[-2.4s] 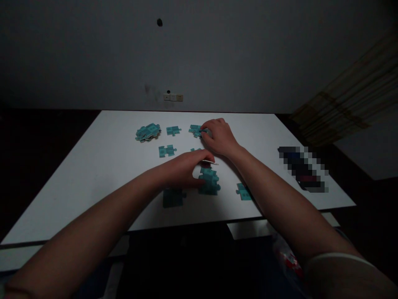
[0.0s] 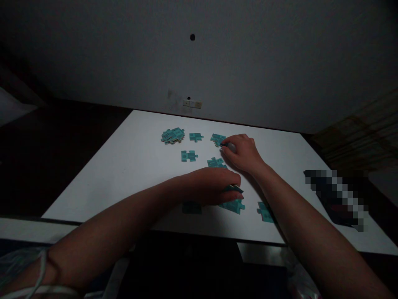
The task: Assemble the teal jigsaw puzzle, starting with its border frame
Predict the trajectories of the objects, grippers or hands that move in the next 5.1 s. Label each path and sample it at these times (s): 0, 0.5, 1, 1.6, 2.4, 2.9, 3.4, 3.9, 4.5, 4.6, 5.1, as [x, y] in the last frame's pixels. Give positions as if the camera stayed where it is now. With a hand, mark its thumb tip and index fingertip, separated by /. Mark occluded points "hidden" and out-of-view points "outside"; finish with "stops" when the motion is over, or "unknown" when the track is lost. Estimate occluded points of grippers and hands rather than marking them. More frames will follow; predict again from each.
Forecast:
small bunch of teal puzzle pieces: [216, 163] [216, 163] [216, 163] [216, 167] [218, 173] [219, 174] [218, 171] [191, 152] [187, 153] stops
left hand: [240, 199]/[232, 195] [231, 203]/[233, 195] [216, 171]/[216, 156] [217, 173]/[225, 161] [216, 177]/[229, 173] [217, 178]/[230, 175] [215, 173]/[229, 174] [190, 154]/[198, 153] [188, 135]/[187, 128] [187, 137]/[186, 128] [174, 132]/[174, 128]
right hand: [224, 148]/[221, 145] [220, 165]/[211, 154] [229, 153]/[221, 144] [248, 170]/[241, 158] [224, 149]/[224, 142] [226, 141]/[224, 140] [234, 137]/[232, 138] [236, 139]/[234, 138] [236, 141]/[233, 138] [235, 142]/[232, 139] [243, 146]/[238, 142]

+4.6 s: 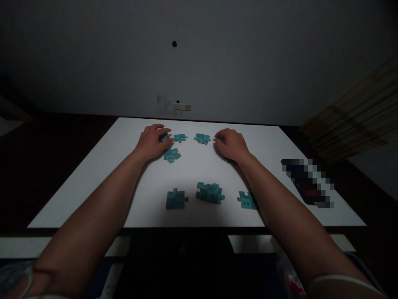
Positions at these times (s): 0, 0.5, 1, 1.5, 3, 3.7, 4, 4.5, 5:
large pile of teal puzzle pieces: [162, 136] [154, 134] [146, 131] [142, 131] [135, 139] stops
stack of teal edge pieces: [210, 193] [210, 193] [210, 193] [210, 193] [189, 202] [189, 197] [186, 196] [207, 194] [210, 193]
left hand: [171, 139]/[170, 131] [159, 136]/[160, 132] [151, 135]/[149, 129] [152, 132]/[142, 124] [178, 206]/[183, 185] [175, 206]/[182, 188] [174, 206]/[181, 187] [178, 203]/[180, 185] [177, 204]/[180, 190]
right hand: [217, 140]/[215, 138] [225, 143]/[221, 139] [231, 144]/[226, 146] [234, 147]/[228, 145] [188, 206]/[182, 193] [192, 203]/[185, 196] [191, 202]/[183, 197] [211, 197]/[200, 184] [206, 196]/[201, 182]

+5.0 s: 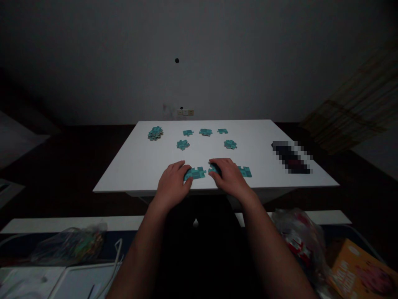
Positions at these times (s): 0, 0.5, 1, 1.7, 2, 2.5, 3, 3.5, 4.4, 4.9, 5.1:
right hand: [211, 171]/[207, 162] [211, 167]/[208, 154] [215, 160]/[210, 158] [207, 175]/[201, 168] [207, 175]/[201, 168] [206, 175]/[201, 168] [204, 177]/[198, 170] [209, 171]/[202, 168] [206, 169]/[197, 169] [205, 169]/[200, 168] [206, 168]/[201, 168]

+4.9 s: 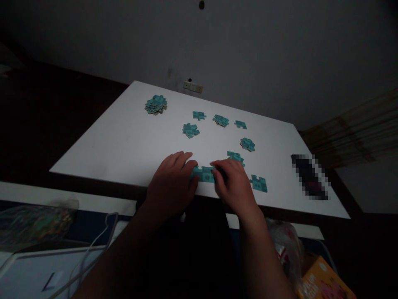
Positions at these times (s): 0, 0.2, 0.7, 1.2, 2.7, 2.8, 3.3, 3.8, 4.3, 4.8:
left hand: [194, 176]/[198, 167] [194, 176]/[198, 168] [193, 174]/[195, 169] [197, 180]/[201, 168] [195, 178]/[194, 168] [194, 178]/[194, 168] [195, 179]/[196, 169] [195, 179]/[196, 170] [201, 180]/[202, 165] [191, 177]/[197, 163]
right hand: [215, 170]/[208, 166] [218, 171]/[210, 167] [210, 179]/[207, 172] [210, 185]/[211, 171] [215, 173]/[217, 161] [216, 171]/[216, 160] [213, 172]/[211, 167] [210, 172]/[206, 172] [222, 158]/[226, 146] [228, 165]/[221, 156]

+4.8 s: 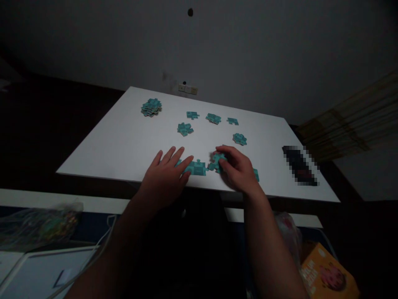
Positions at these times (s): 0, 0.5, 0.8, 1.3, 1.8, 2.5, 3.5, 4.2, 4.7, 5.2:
teal edge puzzle piece: hidden hidden hidden hidden [217, 156] [217, 156] hidden hidden [212, 163] [210, 165]
teal edge puzzle piece: [214, 164] [199, 167] [198, 162] [198, 162] hidden hidden [196, 164] stops
teal edge puzzle piece: [198, 168] [184, 167] [184, 167] [184, 167] [180, 168] [176, 169] hidden [178, 164] stops
left hand: [187, 172]/[192, 159] [180, 182]/[180, 161] [180, 183]/[179, 163] [184, 181]/[178, 162] [174, 184]/[173, 161] [173, 185]/[175, 162] [193, 188]/[189, 163] stops
right hand: [220, 159]/[213, 150] [214, 163]/[206, 158] [220, 155]/[212, 151] [208, 163]/[202, 152] [181, 173]/[175, 166] [178, 174]/[172, 168] [197, 167]/[193, 159] [204, 165]/[193, 162] [211, 169]/[207, 157] [209, 171]/[202, 156]

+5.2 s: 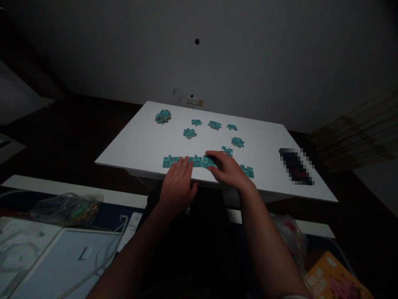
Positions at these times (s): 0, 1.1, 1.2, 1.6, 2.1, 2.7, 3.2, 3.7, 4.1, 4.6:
teal edge puzzle piece: [228, 151] [228, 151] [228, 151] [228, 151] [228, 151] [228, 151] [225, 151] [226, 152] [225, 156] [221, 162]
left hand: [193, 183]/[193, 162] [192, 182]/[196, 164] [193, 182]/[196, 164] [193, 182]/[195, 164] [193, 182]/[196, 164] [194, 183]/[197, 164] [208, 185]/[209, 166] [207, 187]/[208, 167] stops
right hand: [209, 167]/[203, 155] [223, 155]/[217, 150] [222, 155]/[217, 150] [219, 155]/[220, 151] [218, 158]/[216, 156] [215, 162]/[209, 160] [227, 155]/[222, 150] [224, 157]/[223, 147] [224, 162]/[221, 148] [219, 163]/[216, 156]

